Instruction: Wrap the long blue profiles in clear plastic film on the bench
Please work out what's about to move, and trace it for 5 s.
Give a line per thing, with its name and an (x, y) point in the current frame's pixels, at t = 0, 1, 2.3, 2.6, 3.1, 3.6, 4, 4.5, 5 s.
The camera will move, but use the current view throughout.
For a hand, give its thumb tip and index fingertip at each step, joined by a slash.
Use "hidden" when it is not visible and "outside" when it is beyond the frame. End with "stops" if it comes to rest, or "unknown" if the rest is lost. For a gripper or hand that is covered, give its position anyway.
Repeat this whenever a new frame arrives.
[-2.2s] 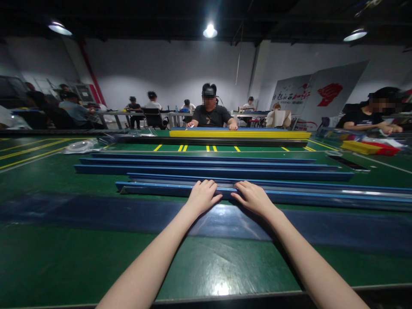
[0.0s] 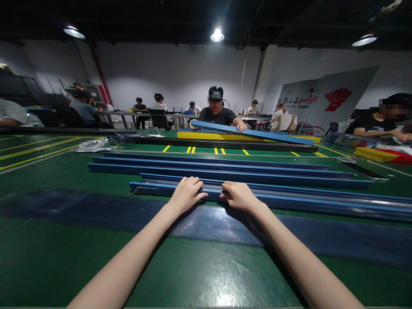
right hand: (222, 195)/(225, 195) (238, 196)/(243, 199) (229, 196)/(233, 196) (229, 197)/(233, 197) (228, 200)/(232, 198) (228, 199)/(232, 197) (228, 198)/(232, 198) (231, 197)/(234, 201) (234, 198)/(239, 203)

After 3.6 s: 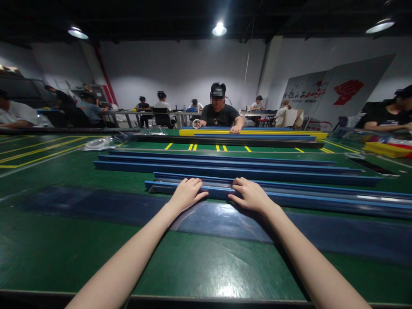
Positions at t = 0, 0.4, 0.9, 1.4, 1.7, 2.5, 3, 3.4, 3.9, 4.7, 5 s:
left hand: (207, 193)/(202, 188) (207, 194)/(202, 189) (207, 194)/(200, 191) (209, 196)/(202, 193) (207, 196)/(199, 191) (203, 194)/(194, 191) (204, 194)/(195, 191) (208, 196)/(200, 192) (198, 194)/(190, 192) (186, 195)/(182, 194) (184, 195)/(178, 194)
right hand: (229, 195)/(233, 194) (229, 194)/(233, 194) (232, 193)/(235, 197) (235, 195)/(240, 199) (225, 196)/(230, 197) (235, 194)/(237, 197) (224, 194)/(225, 194) (230, 196)/(231, 196) (224, 196)/(225, 194) (210, 194)/(210, 193) (205, 192)/(206, 193)

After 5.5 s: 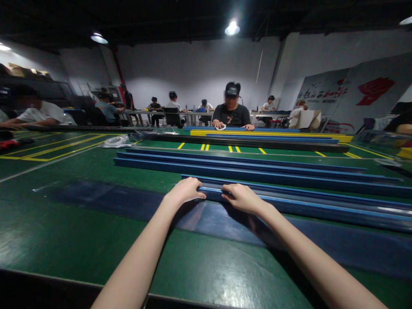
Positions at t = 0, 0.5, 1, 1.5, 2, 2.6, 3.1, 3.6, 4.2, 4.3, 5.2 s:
long blue channel profile: (306, 204) (315, 206) (320, 207) (318, 204) (293, 198) (283, 196) (270, 192) (264, 193) (252, 191) (245, 189) (234, 188)
left hand: (205, 196)/(200, 193) (226, 198)/(220, 192) (248, 185)/(242, 184) (235, 181)/(229, 183) (208, 176)/(206, 179) (237, 179)/(230, 179) (207, 175)/(205, 177) (248, 181)/(243, 183) (221, 177)/(220, 179) (214, 176)/(214, 178) (224, 175)/(220, 180)
right hand: (223, 195)/(224, 197) (255, 200)/(255, 201) (259, 199)/(259, 203) (260, 193)/(258, 186) (269, 195)/(271, 184) (246, 185)/(249, 182) (271, 182)/(274, 186) (263, 181)/(262, 186) (272, 184)/(268, 184) (283, 185)/(279, 186) (261, 179)/(261, 185)

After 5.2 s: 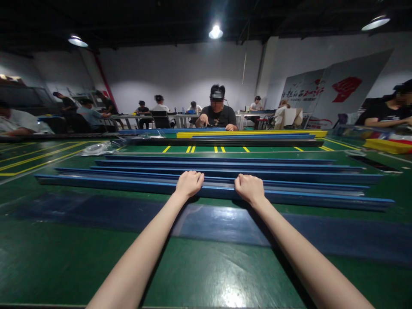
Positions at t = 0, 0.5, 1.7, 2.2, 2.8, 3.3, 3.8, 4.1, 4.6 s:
long blue channel profile: (214, 188) (207, 183) (204, 173) (203, 169) stops
long blue channel profile: (230, 173) (230, 173) (230, 173) (230, 173) (230, 173) (236, 170) (235, 157) (234, 157) (230, 170)
left hand: (204, 175)/(200, 181) (197, 173)/(195, 177) (186, 168)/(188, 168) (183, 166)/(185, 166) (205, 156)/(204, 157) (209, 154)/(206, 162) (207, 143)/(205, 150) (208, 141)/(206, 148) (210, 148)/(206, 158)
right hand: (238, 177)/(240, 183) (233, 176)/(233, 171) (222, 171)/(227, 170) (220, 168)/(225, 167) (233, 155)/(235, 158) (231, 152)/(237, 163) (236, 141)/(240, 149) (241, 139)/(245, 148) (251, 152)/(255, 164)

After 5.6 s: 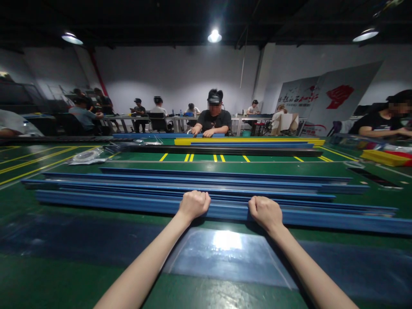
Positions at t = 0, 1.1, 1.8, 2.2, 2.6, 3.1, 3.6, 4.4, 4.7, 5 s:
long blue channel profile: (218, 209) (210, 207) (196, 206) (192, 207) (183, 208) (178, 207) (170, 207) (157, 207) (154, 208) (153, 207)
left hand: (206, 194)/(202, 203) (202, 198)/(199, 204) (194, 196)/(191, 204) (220, 204)/(219, 204) (238, 208)/(233, 202) (228, 204)/(223, 202) (212, 201)/(209, 199) (198, 197)/(194, 200) (222, 203)/(217, 203) (232, 204)/(225, 202)
right hand: (253, 199)/(253, 207) (258, 204)/(258, 211) (272, 201)/(275, 205) (271, 201)/(271, 209) (247, 203)/(252, 207) (250, 206)/(251, 205) (263, 203)/(264, 203) (263, 203)/(266, 210) (257, 204)/(260, 211) (256, 203)/(259, 210)

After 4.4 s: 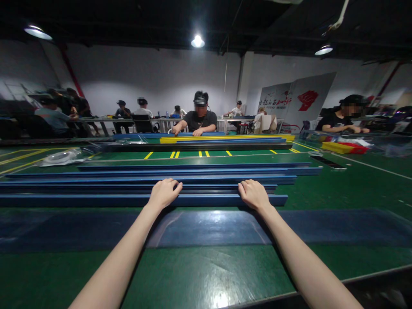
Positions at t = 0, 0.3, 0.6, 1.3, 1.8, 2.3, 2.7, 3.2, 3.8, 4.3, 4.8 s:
left hand: (181, 183)/(178, 188) (203, 187)/(199, 188) (212, 187)/(207, 188) (210, 189)/(207, 188) (210, 189)/(207, 187) (210, 189)/(208, 187) (210, 188)/(209, 188) (210, 188)/(208, 186) (211, 191)/(210, 186) (227, 206)/(223, 211) (227, 208)/(223, 210)
right hand: (239, 184)/(242, 191) (233, 185)/(237, 192) (232, 184)/(236, 191) (232, 187)/(236, 191) stops

